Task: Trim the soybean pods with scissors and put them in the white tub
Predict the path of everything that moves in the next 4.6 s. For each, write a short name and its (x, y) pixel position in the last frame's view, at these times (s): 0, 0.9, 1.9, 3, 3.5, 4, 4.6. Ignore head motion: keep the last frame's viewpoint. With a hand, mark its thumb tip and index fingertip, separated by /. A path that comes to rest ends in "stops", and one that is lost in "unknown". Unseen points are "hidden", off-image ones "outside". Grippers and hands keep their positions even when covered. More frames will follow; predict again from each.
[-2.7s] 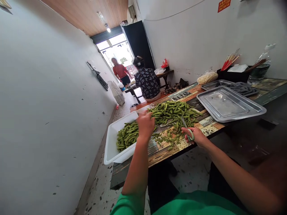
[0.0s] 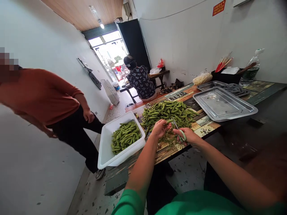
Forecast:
scissors with pale green handles: (179, 131) (188, 128) (180, 131) (181, 130) (184, 129) (193, 125) (184, 128)
handful of green soybean pods: (168, 124) (171, 123) (167, 122) (169, 123) (165, 122) (178, 119) (164, 118)
left hand: (168, 122)/(165, 122) (174, 125)/(172, 125) (171, 120)/(171, 122) (174, 123)/(172, 127) (170, 119)/(168, 122) (182, 120)/(177, 121) (170, 117)/(169, 119)
right hand: (171, 131)/(176, 135) (181, 125)/(183, 131) (172, 130)/(177, 136) (174, 133)/(180, 136) (178, 128)/(183, 133) (187, 122)/(187, 127) (177, 130)/(183, 134)

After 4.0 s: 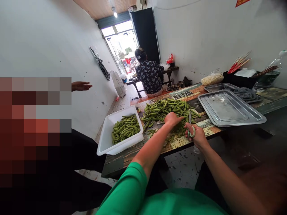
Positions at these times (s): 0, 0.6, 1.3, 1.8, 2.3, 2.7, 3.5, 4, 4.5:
scissors with pale green handles: (191, 126) (181, 128) (174, 126) (173, 126) (174, 126) (176, 129) (184, 126) (188, 128) (186, 129)
handful of green soybean pods: (178, 118) (164, 116) (164, 119) (164, 120) (163, 120) (161, 120) (160, 120) (174, 116) (165, 115)
left hand: (182, 120)/(177, 120) (169, 115)/(168, 118) (168, 117)/(168, 120) (170, 117)/(168, 121) (170, 120)/(168, 123) (169, 117)/(167, 120) (161, 116)/(161, 116) (178, 117)/(174, 119) (171, 115)/(170, 116)
right hand: (185, 123)/(185, 128) (174, 129)/(179, 134) (166, 126)/(171, 131) (167, 128)/(174, 132) (169, 129)/(175, 133) (168, 128)/(173, 132) (177, 125)/(180, 129) (182, 125)/(183, 129) (178, 128)/(181, 132)

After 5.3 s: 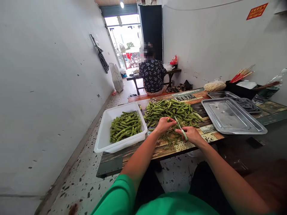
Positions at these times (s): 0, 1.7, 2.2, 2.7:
scissors with pale green handles: (181, 130) (186, 131) (196, 130) (206, 134)
right hand: (175, 131)/(180, 136) (179, 131)/(181, 133) (192, 129)/(188, 132) (201, 131)/(198, 134)

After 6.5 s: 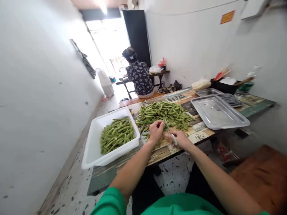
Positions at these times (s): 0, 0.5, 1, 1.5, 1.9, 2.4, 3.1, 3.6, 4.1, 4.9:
scissors with pale green handles: (172, 135) (173, 132) (175, 132) (172, 133) (174, 132) (183, 124) (180, 124) (175, 129) (172, 130) (172, 131)
handful of green soybean pods: (161, 124) (162, 126) (160, 122) (163, 124) (161, 125) (157, 125) (159, 124) (156, 122) (155, 122) (158, 122)
left hand: (163, 122)/(164, 123) (167, 125)/(167, 126) (164, 120)/(161, 121) (166, 121)/(161, 123) (162, 121)/(159, 122) (157, 125)/(158, 121) (161, 118)/(162, 120) (159, 116)/(156, 122) (158, 116)/(154, 123) (162, 120)/(161, 121)
right hand: (164, 135)/(168, 138) (167, 133)/(172, 138) (168, 134)/(173, 138) (165, 133)/(170, 137) (167, 132)/(172, 137) (178, 129)/(187, 129) (174, 129)/(183, 131) (169, 132)/(172, 134) (165, 132)/(169, 135) (164, 132)/(170, 136)

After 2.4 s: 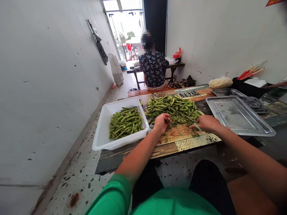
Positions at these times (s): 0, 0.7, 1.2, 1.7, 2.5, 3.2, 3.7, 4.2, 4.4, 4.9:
scissors with pale green handles: (195, 124) (194, 123) (187, 128) (183, 128) (183, 129) (187, 135) (194, 131) (190, 123) (190, 125) (183, 128)
handful of green soybean pods: (167, 121) (170, 120) (167, 117) (166, 117) (169, 118) (175, 125) (167, 121) (171, 122) (172, 121) (172, 119)
left hand: (167, 120)/(168, 116) (173, 113)/(173, 116) (171, 111)/(166, 117) (170, 111)/(164, 117) (173, 116)/(172, 117) (178, 124)/(178, 129) (171, 113)/(170, 119) (173, 119)/(174, 119) (176, 117)/(176, 120) (177, 118)/(175, 120)
right hand: (189, 127)/(199, 129) (187, 127)/(195, 131) (180, 129)/(182, 132) (175, 128)/(179, 132) (175, 129)/(179, 134) (179, 134)/(188, 141) (195, 136)/(198, 135) (195, 126)/(195, 128) (184, 128)/(189, 131) (177, 129)/(181, 133)

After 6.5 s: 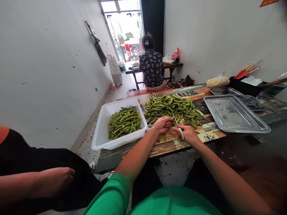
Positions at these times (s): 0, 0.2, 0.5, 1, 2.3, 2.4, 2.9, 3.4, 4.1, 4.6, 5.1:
scissors with pale green handles: (179, 130) (179, 131) (200, 117) (192, 115) (190, 132) (189, 131) (187, 132) (186, 132) (180, 129) (182, 131) (189, 129)
handful of green soybean pods: (170, 122) (169, 122) (165, 121) (172, 125) (171, 119) (170, 119) (172, 120) (172, 121) (167, 117) (167, 116) hidden
left hand: (174, 119)/(169, 120) (172, 119)/(168, 119) (168, 118)/(166, 116) (177, 121)/(178, 122) (173, 120)/(172, 118) (174, 121)/(174, 119) (177, 122)/(176, 121) (179, 122)/(176, 123) (174, 115)/(167, 117) (175, 114)/(169, 116) unknown
right hand: (172, 128)/(177, 135) (172, 129)/(178, 136) (193, 117)/(197, 119) (187, 117)/(187, 116) (184, 132)/(185, 134) (184, 132)/(185, 134) (180, 133)/(183, 135) (179, 131)/(185, 137) (173, 129)/(177, 134) (175, 129)/(179, 134) (183, 129)/(183, 132)

